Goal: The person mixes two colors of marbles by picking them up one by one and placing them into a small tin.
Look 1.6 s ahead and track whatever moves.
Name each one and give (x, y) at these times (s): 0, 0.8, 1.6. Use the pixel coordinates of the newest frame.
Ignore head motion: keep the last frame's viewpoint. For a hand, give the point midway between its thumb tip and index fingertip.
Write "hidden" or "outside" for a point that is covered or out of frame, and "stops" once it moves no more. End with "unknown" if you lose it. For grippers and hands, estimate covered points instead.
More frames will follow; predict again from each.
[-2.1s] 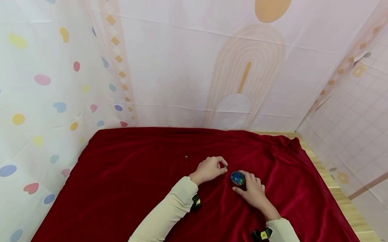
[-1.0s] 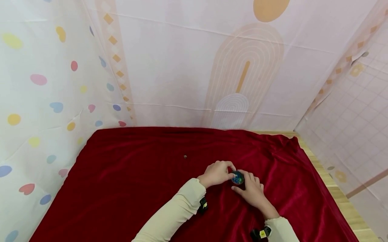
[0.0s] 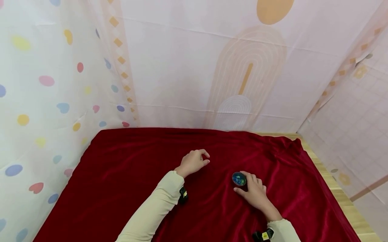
left hand: (200, 159) (185, 156) (180, 157)

